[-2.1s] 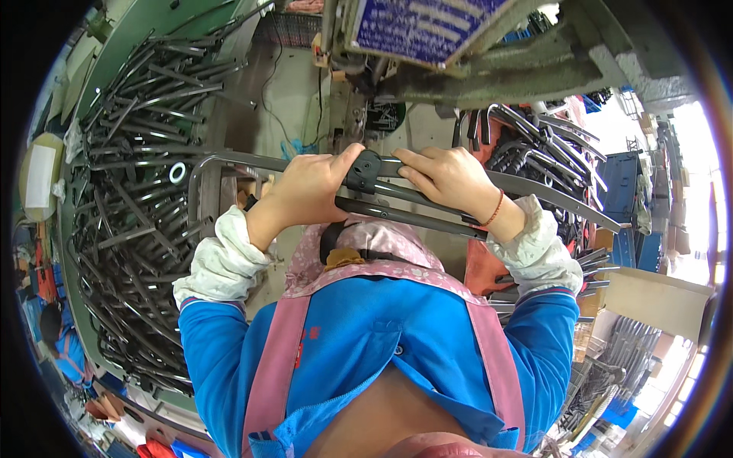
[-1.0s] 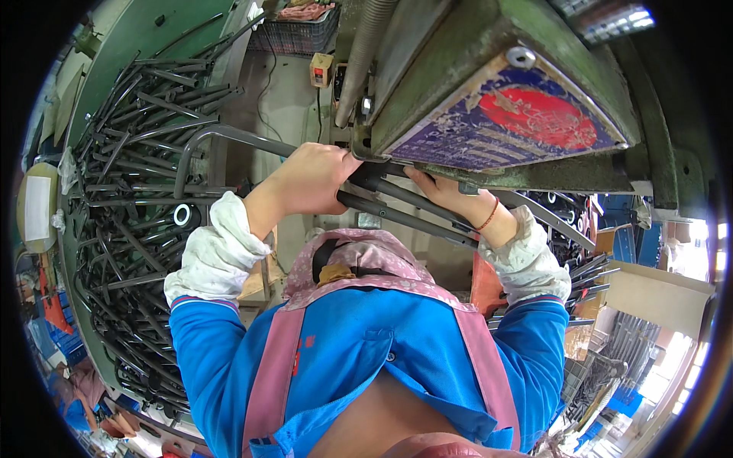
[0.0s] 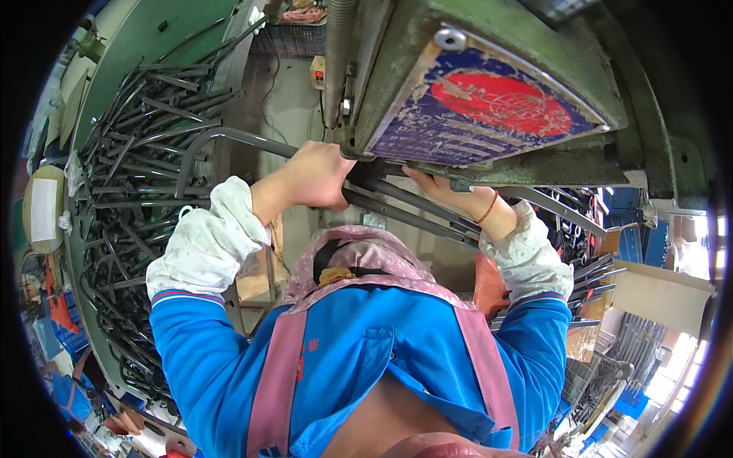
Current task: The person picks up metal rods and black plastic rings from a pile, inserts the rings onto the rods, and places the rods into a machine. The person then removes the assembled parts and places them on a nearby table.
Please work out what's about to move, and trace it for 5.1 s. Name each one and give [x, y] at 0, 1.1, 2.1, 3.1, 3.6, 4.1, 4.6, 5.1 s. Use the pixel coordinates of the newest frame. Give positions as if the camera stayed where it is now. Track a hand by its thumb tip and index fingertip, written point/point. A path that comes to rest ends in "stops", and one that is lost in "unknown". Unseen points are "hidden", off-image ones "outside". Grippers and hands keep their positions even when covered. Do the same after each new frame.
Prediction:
black folding tube frame assembly: [373, 181] [371, 181] [361, 244] [436, 272] [427, 267] stops
small black plastic cap: hidden hidden hidden hidden [527, 226] [421, 251] stops
left hand: [338, 198]/[346, 173] [304, 183]/[314, 160] [320, 264]/[338, 211] [400, 272]/[402, 246] [407, 271]/[406, 242] [405, 269]/[410, 242] [407, 268]/[410, 241] [414, 258]/[410, 240]
right hand: [406, 175]/[406, 150] [443, 238]/[432, 173] [428, 281]/[406, 229] [508, 224]/[509, 221] [522, 227]/[523, 221] [427, 257]/[426, 246] stops

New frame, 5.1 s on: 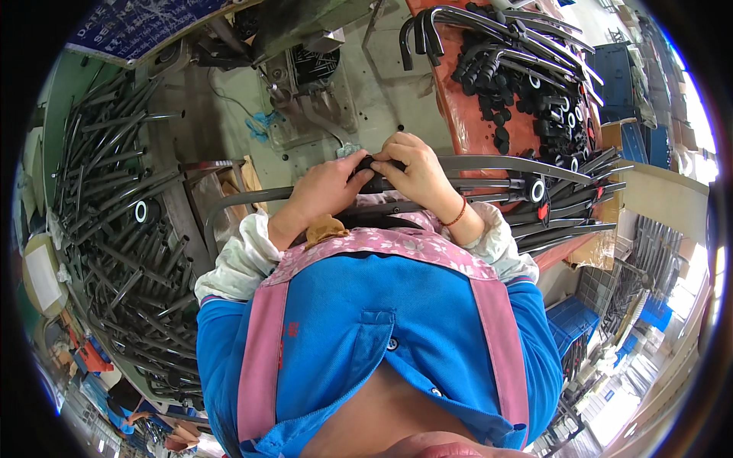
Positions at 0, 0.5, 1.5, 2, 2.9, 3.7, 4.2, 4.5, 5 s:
black folding tube frame assembly: [387, 184] [385, 185] [511, 87] [503, 56] [517, 62] stops
left hand: [369, 174]/[363, 155] [371, 175]/[364, 156] [371, 140]/[369, 90] [416, 115]/[397, 73] [268, 194]/[256, 175] [220, 227]/[210, 210] [134, 284]/[127, 277] [133, 222]/[129, 212] [146, 210]/[141, 193]
right hand: [378, 165]/[381, 158] [372, 166]/[380, 167] [539, 112]/[533, 68] [546, 69]/[542, 42] [378, 21]/[378, 12] [289, 3]/[291, 0] [327, 32]/[324, 36] [315, 52]/[315, 53] [301, 74]/[301, 69]

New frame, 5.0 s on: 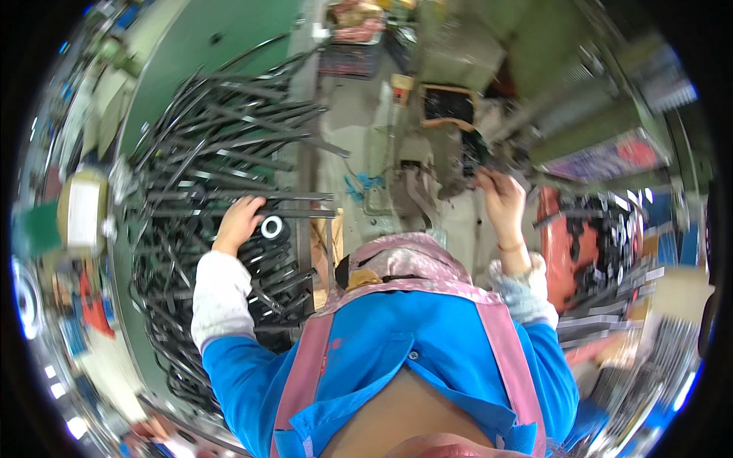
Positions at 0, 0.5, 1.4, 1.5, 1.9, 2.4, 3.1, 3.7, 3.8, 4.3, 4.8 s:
bent metal rod with hinge bracket: hidden hidden [422, 230] [424, 234] [426, 231] [380, 230] [339, 233] [368, 218] [370, 219] [360, 218] [363, 193]
black plastic joint with white ring: hidden hidden [579, 281] [581, 278] [578, 266] [529, 254] [517, 240] [522, 240] [523, 239] [526, 225] [506, 197]
left hand: [260, 220]/[263, 201] [226, 178]/[233, 153] [410, 235]/[443, 214] [413, 241]/[444, 219] [419, 241]/[448, 218] [381, 240]/[408, 213] [377, 233]/[379, 219] [386, 231]/[415, 203] [391, 229]/[419, 204] [376, 228]/[404, 204] [380, 204]/[410, 179]
right hand: [482, 178]/[481, 173] [465, 192]/[472, 182] [589, 296]/[596, 275] [589, 293]/[597, 274] [590, 259]/[580, 248] [504, 265]/[521, 230] [519, 244]/[520, 218] [524, 240]/[519, 219] [523, 238]/[517, 216] [526, 219]/[517, 206] [509, 189]/[498, 180]

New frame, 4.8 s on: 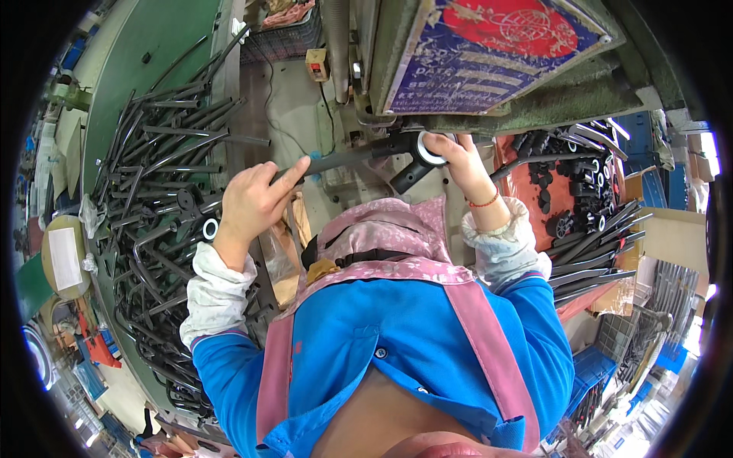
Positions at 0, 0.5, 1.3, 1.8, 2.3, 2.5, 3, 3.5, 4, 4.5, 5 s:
bent metal rod with hinge bracket: [266, 183] [268, 168] [252, 155] [251, 166] [242, 195] [249, 208] [260, 230] [254, 231] [256, 228] [251, 227] [242, 233]
black plastic joint with white ring: [420, 151] [417, 149] [435, 146] [428, 148] [417, 174] [414, 186] [412, 192] [402, 199] [407, 204] [408, 203] [394, 214]
left hand: [290, 189]/[308, 157] [293, 174]/[314, 143] [281, 168]/[285, 145] [279, 168]/[282, 146] [267, 202]/[272, 177] [277, 217]/[281, 195] [294, 231]/[294, 213] [285, 232]/[287, 219] [289, 232]/[289, 218] [284, 230]/[287, 212] [282, 235]/[281, 219]
right hand: [430, 140]/[418, 133] [425, 144]/[413, 133] [448, 137]/[443, 130] [442, 129]/[433, 129] outside outside [417, 88]/[422, 88] [372, 64]/[371, 62] [380, 60]/[378, 54] [409, 137]/[405, 130] [421, 175]/[427, 165]

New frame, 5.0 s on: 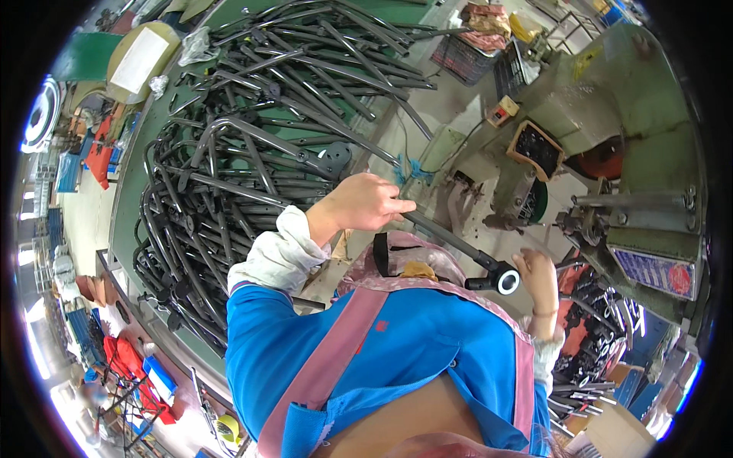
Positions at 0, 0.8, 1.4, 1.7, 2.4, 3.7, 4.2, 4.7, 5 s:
bent metal rod with hinge bracket: [364, 189] [442, 97] [458, 86] [463, 77] [475, 71] [487, 94] [470, 92] [438, 110] [448, 105]
black plastic joint with white ring: [498, 277] [487, 276] [487, 274] [493, 274] [501, 265] [525, 260] [525, 257] [519, 251] [529, 248]
bent dark metal rod: hidden hidden [385, 88] [364, 46] [368, 139] [401, 158] [395, 174] [404, 185] [417, 185]
left hand: [397, 220]/[409, 208] [327, 75]/[329, 68] [403, 123]/[413, 117] [395, 67]/[404, 52] [416, 169]/[460, 171] [438, 198]/[483, 205] [441, 217]/[476, 214] [455, 237]/[473, 224] [471, 236]/[488, 224]
right hand: [516, 258]/[523, 254] [490, 276]/[492, 256] [492, 272]/[496, 256] [500, 270]/[503, 253] [509, 257]/[511, 240] [528, 253]/[530, 237] [525, 248]/[529, 232] [521, 244]/[521, 230] [538, 241]/[534, 228]

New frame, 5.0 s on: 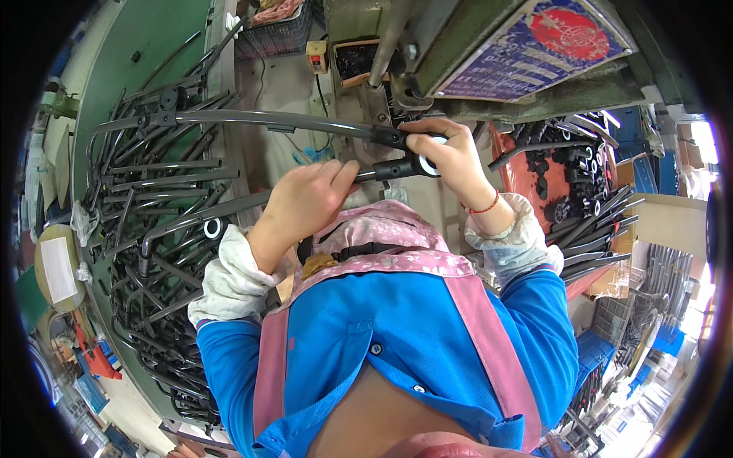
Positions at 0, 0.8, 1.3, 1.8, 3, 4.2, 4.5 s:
bent metal rod with hinge bracket: [229, 117] [245, 95] [248, 107] [256, 114] [244, 173] [253, 213] [250, 216]
black plastic joint with white ring: [412, 153] [417, 126] [410, 124] [432, 118] [429, 120] [431, 195] [428, 197]
bent dark metal rod: [263, 198] [277, 160] [260, 169] [260, 137] [260, 199] [277, 241] [274, 244]
left hand: [349, 191]/[351, 170] [364, 145]/[359, 132] [328, 152]/[336, 111] [300, 140]/[308, 102] [267, 192]/[270, 153] [280, 235]/[291, 202] [281, 237]/[289, 202]
right hand: [411, 141]/[403, 131] [429, 100]/[428, 83] [426, 102]/[424, 89] [443, 101]/[441, 85] [429, 73]/[427, 63] [370, 61]/[373, 55] [372, 55]/[375, 52]

